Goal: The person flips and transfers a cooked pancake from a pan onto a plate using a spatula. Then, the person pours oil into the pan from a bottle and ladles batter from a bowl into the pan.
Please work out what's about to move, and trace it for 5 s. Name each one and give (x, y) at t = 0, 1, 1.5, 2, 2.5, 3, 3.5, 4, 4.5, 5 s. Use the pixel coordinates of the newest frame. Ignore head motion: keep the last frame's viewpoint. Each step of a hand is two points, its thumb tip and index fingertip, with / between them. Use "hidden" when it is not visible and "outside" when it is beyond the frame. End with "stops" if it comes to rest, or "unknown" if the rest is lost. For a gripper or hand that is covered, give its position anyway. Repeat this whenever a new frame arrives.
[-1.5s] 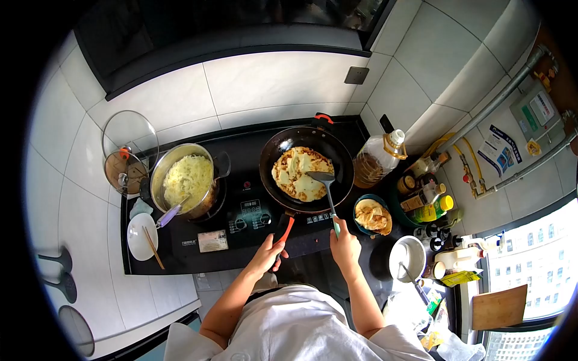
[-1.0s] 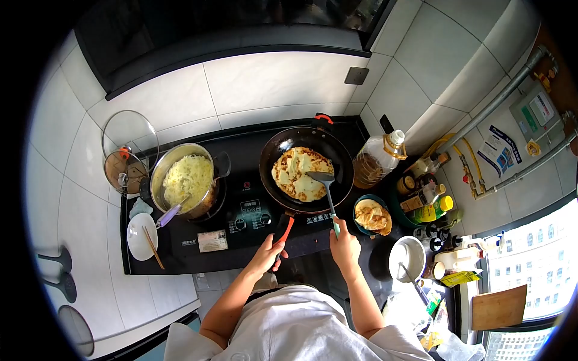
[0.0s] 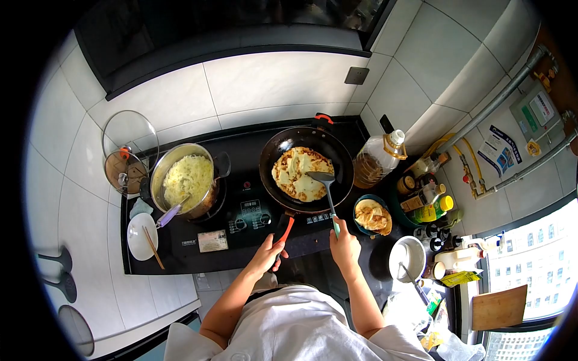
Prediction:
spatula with teal handle: (329, 195) (329, 195) (330, 195) (331, 195) (333, 195) (351, 170) (331, 202) (347, 169) (329, 203) (306, 192)
golden-brown pancake: (302, 174) (302, 174) (302, 174) (302, 174) (302, 174) (302, 175) (294, 175) (291, 166) (289, 166) (287, 162)

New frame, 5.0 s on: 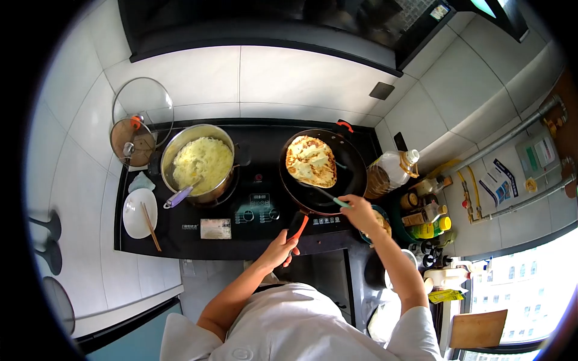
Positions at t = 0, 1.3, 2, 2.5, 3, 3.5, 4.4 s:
spatula with teal handle: (325, 194) (366, 183) (352, 197) (350, 197) (340, 173) (356, 184) (354, 143)
right hand: (342, 209)/(342, 198) (382, 201)/(379, 194) (379, 208)/(379, 201) (374, 206)/(374, 199) (362, 185)/(362, 178) (378, 198)/(378, 191) (381, 154)/(377, 146)

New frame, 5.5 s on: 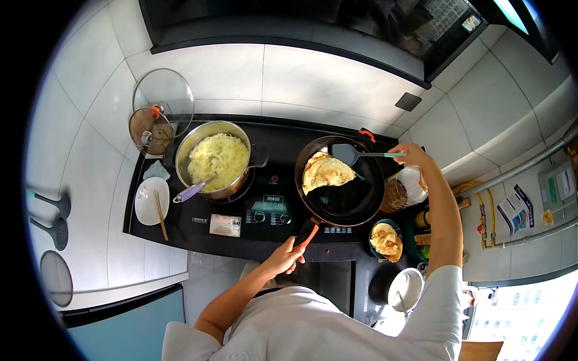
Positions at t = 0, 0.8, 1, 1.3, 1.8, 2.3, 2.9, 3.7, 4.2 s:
spatula with teal handle: (367, 154) (375, 187) (370, 192) (361, 193) (354, 204) (358, 195) (359, 209) stops
golden-brown pancake: (325, 171) (330, 190) (330, 191) (331, 190) (331, 190) (333, 172) stops
right hand: (395, 160)/(391, 155) (410, 202)/(405, 191) (402, 209)/(396, 198) (394, 222)/(384, 206) (370, 234)/(367, 218) (369, 223)/(369, 208) (371, 239)/(371, 226) (367, 245)/(372, 232) (360, 248)/(364, 235)

